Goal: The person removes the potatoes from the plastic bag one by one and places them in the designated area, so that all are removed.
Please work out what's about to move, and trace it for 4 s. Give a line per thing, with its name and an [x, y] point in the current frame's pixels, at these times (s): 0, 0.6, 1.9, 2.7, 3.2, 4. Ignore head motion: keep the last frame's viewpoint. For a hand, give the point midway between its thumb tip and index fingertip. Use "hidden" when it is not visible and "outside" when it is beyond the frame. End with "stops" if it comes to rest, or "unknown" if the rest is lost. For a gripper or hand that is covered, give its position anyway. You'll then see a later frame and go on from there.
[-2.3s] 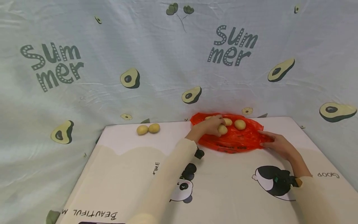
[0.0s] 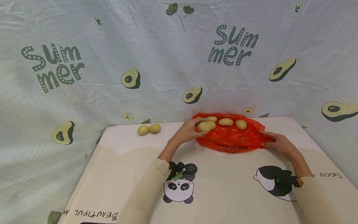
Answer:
pale yellow potato: [204, 126] [197, 129] [189, 129] [184, 131] [180, 130] [176, 129]
left hand: [205, 127] [198, 130] [189, 130] [185, 131] [181, 131] [177, 130]

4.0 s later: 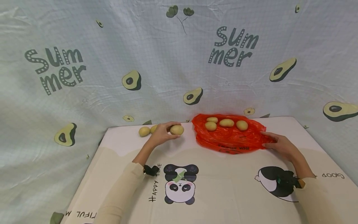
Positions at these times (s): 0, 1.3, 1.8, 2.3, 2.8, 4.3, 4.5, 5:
pale yellow potato: [177, 129] [171, 126] [170, 129] [168, 130] [169, 130] hidden [168, 130] [168, 130]
left hand: [178, 131] [170, 127] [169, 130] [167, 131] [168, 131] [202, 119] [206, 119] [209, 120]

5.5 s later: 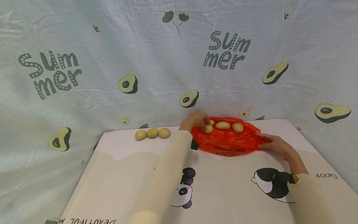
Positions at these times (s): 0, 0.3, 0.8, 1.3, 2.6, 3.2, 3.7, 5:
yellow potato: [208, 129] [208, 129] [208, 128] [210, 125] [208, 126] [206, 127] [203, 129] [196, 134]
left hand: [206, 127] [208, 129] [208, 129] [210, 126] [210, 127] [210, 129] [206, 130] [198, 136]

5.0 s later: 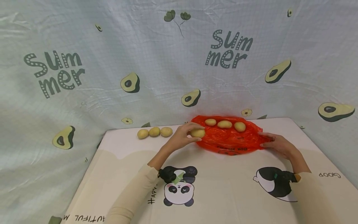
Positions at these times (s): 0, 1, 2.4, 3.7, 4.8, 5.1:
yellow potato: [198, 133] [182, 135] [157, 137] [142, 139] [135, 141] [138, 142]
left hand: [200, 134] [184, 136] [159, 139] [143, 140] [137, 142] [139, 144]

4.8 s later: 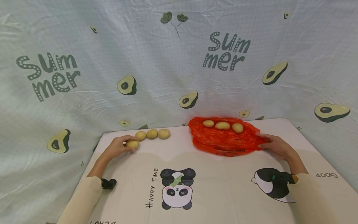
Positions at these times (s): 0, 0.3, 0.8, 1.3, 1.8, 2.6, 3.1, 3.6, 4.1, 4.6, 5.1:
left hand: [134, 145] [136, 147] [136, 147] [133, 145] [134, 144] [146, 139] [158, 137] [170, 136] [179, 136] [192, 133] [201, 129]

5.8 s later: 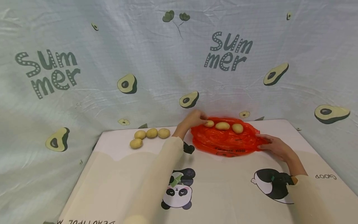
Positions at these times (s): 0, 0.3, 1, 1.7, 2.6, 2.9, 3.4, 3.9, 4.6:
oval pale yellow potato: [209, 123] [209, 123] [211, 125] [214, 123] [202, 123] [199, 124] [195, 126] [188, 128] [179, 131]
left hand: [206, 122] [209, 122] [210, 125] [213, 124] [203, 123] [200, 125] [196, 127] [189, 129] [180, 131]

